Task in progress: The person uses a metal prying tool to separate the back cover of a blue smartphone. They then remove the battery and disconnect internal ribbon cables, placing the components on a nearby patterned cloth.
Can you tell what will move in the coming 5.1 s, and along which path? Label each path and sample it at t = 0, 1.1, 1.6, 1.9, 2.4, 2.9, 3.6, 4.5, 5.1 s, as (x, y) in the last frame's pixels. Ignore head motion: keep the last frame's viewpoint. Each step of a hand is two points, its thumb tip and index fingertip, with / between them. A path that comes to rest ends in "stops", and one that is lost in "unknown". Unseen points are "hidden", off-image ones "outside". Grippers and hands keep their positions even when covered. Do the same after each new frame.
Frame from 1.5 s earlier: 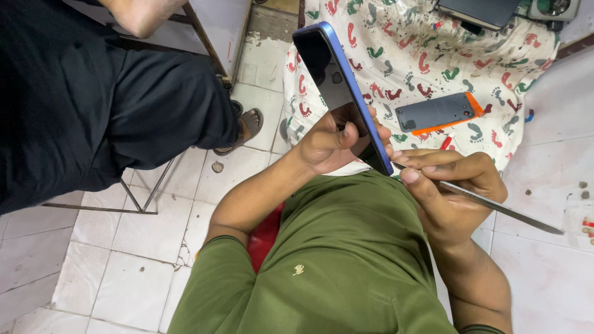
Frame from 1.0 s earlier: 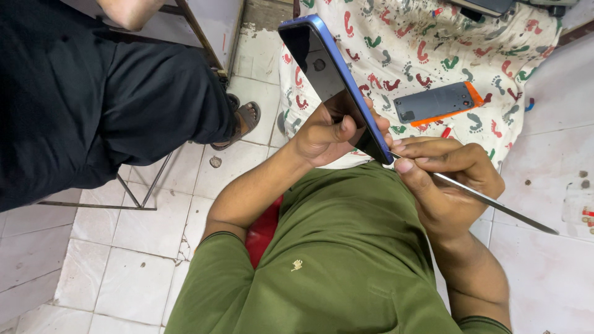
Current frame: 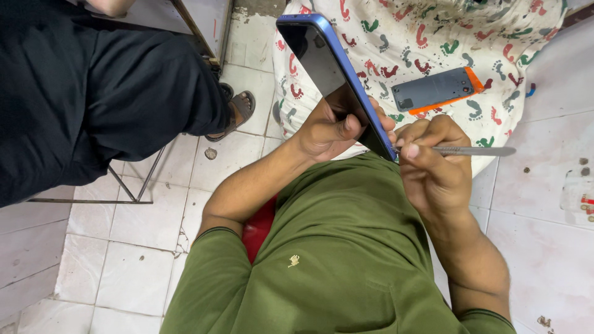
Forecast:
blue smartphone: (338, 85) (366, 74) (385, 75) (386, 77) (387, 76) (374, 82) (368, 82) (368, 85) (387, 102)
metal scalpel prying tool: (457, 151) (468, 94) (446, 120) hidden hidden hidden hidden (439, 154) (439, 154)
left hand: (350, 123)/(375, 103) (374, 102)/(389, 78) (399, 91)/(404, 81) (394, 97)/(396, 95) (389, 102)/(387, 97) (380, 97)/(377, 95) (377, 94)/(374, 91) (381, 85)/(383, 84) (397, 115)/(394, 112)
right hand: (411, 149)/(425, 150) (432, 112)/(427, 141) (417, 122)/(422, 112) (404, 117)/(406, 116) (394, 125)/(403, 123) (392, 122)/(391, 110) (384, 116)/(385, 109) (425, 106)/(421, 100) (398, 147)/(398, 143)

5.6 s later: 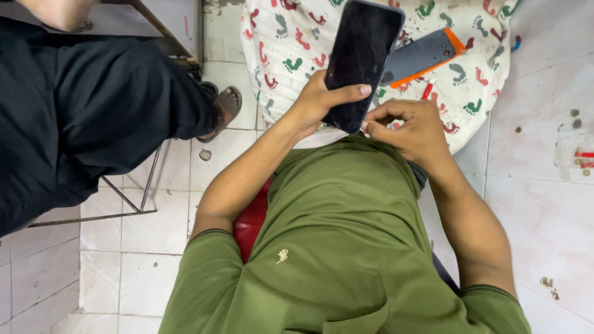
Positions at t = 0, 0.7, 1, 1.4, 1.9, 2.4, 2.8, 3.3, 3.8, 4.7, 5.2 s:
blue smartphone: (362, 65) (362, 68) (360, 68) (364, 69) (377, 89) (370, 95) (353, 106) (347, 119) (353, 98) (342, 83) (338, 80)
metal scalpel prying tool: (395, 128) (395, 128) (395, 128) (395, 128) (395, 128) (395, 128) (395, 128) hidden hidden (393, 118) (399, 96)
left hand: (365, 92)/(365, 87) (365, 87)/(368, 87) (364, 85)/(367, 85) (367, 91)/(369, 89) (378, 118)/(377, 111) (362, 127)/(364, 114) (341, 136)/(345, 123) (333, 147)/(334, 136) (292, 44)/(343, 66) (341, 61)/(350, 66) (334, 58)/(337, 64)
right hand: (369, 124)/(370, 122) (372, 117)/(381, 86) (370, 118)/(379, 84) (374, 116)/(386, 75) (411, 78)/(418, 32) (425, 72)/(416, 59) (409, 101)/(397, 52) (403, 120)/(380, 75) (404, 118)/(399, 82) (384, 113)/(387, 101) (397, 99)/(400, 95)

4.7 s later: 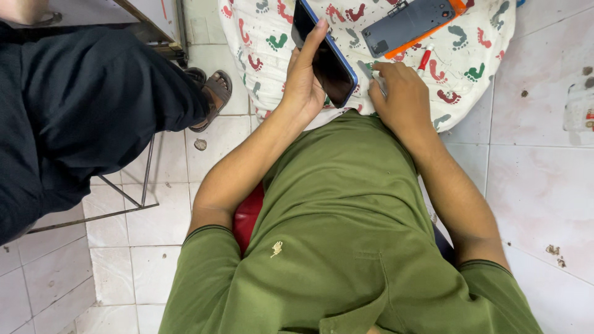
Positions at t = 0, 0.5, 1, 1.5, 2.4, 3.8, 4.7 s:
blue smartphone: (325, 51) (321, 48) (320, 47) (322, 51) (321, 54) (337, 39) (329, 48)
metal scalpel prying tool: (380, 85) (385, 59) (385, 128) (466, 105) (445, 161) (463, 104) (474, 99)
left hand: (321, 25)/(333, 32) (314, 22)/(319, 30) (311, 18)/(313, 22) (308, 26)/(308, 17) (304, 52)/(295, 19) (311, 32)/(302, 6) (298, 39)/(318, 3)
right hand: (373, 83)/(376, 69) (386, 65)/(390, 61) (388, 163)/(382, 148) (399, 101)/(441, 91) (402, 108)/(451, 124) (426, 78)/(450, 82) (394, 92)/(426, 89)

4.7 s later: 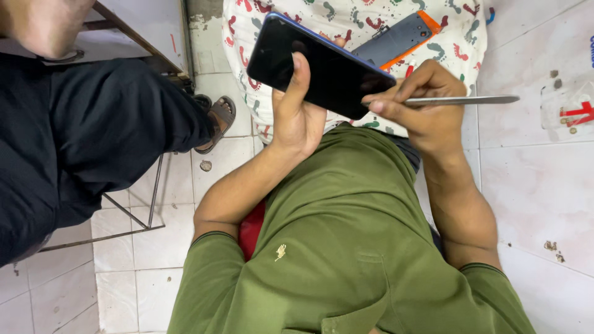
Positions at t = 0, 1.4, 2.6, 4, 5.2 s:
blue smartphone: (321, 67) (356, 181) (365, 202) (365, 204) (370, 204)
metal scalpel prying tool: (444, 100) (481, 179) (465, 246) (461, 238) (458, 290)
left hand: (295, 59)/(310, 32) (377, 206)/(400, 200) (375, 229)/(386, 218) (373, 227)/(377, 216) (376, 216)/(402, 203)
right hand: (380, 103)/(407, 98) (402, 175)/(432, 171) (392, 216)/(418, 212) (389, 208)/(421, 218) (386, 216)/(399, 214)

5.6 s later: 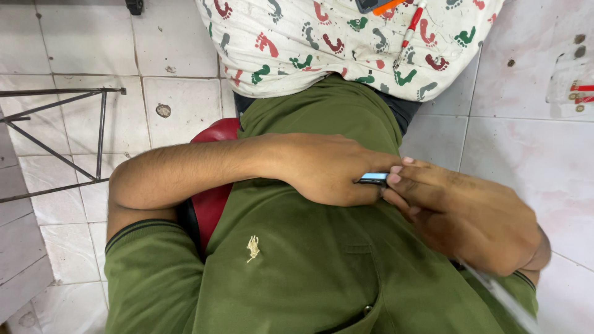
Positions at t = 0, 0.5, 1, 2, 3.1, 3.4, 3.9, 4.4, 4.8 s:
blue smartphone: (371, 179) (373, 188) (375, 183) (368, 182) (372, 186) (369, 183) (357, 175) (335, 144) (305, 163)
metal scalpel prying tool: (487, 281) (508, 239) (493, 293) (430, 294) (464, 202) (447, 204) (457, 192) (454, 178) (457, 220)
left hand: (378, 197)/(405, 170) (380, 208)/(381, 190) (376, 197)/(391, 185) (370, 195)/(391, 181) (365, 209)/(377, 200) (362, 210)/(360, 199) (361, 204)/(356, 194) (300, 158)/(335, 146) (281, 167)/(297, 156)
right hand: (383, 195)/(400, 191) (400, 212)/(432, 213) (402, 205)/(426, 206) (385, 196)/(419, 213) (397, 189)/(397, 164) (385, 192)/(389, 164) (393, 187)/(390, 163) (392, 163)/(403, 138) (412, 192)/(389, 138)

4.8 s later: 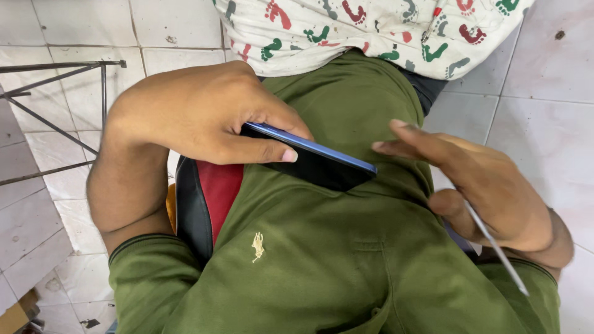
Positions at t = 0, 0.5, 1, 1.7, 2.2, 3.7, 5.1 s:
blue smartphone: (311, 158) (314, 159) (316, 164) (320, 167) (318, 163) (310, 160) (329, 160)
metal scalpel prying tool: (487, 234) (475, 216) (475, 207) (474, 193) (457, 228) (445, 236) (519, 188)
left hand: (284, 162)/(303, 148) (292, 167)/(307, 158) (298, 173)/(311, 165) (307, 173)/(311, 166) (306, 168)/(321, 161) (293, 167)/(311, 154) (296, 168)/(314, 151)
right hand: (434, 197)/(410, 132) (396, 189)/(400, 162) (386, 195)/(382, 173) (385, 179)/(382, 169) (368, 174)/(368, 157) (373, 178)/(378, 166) (427, 179)/(433, 168)

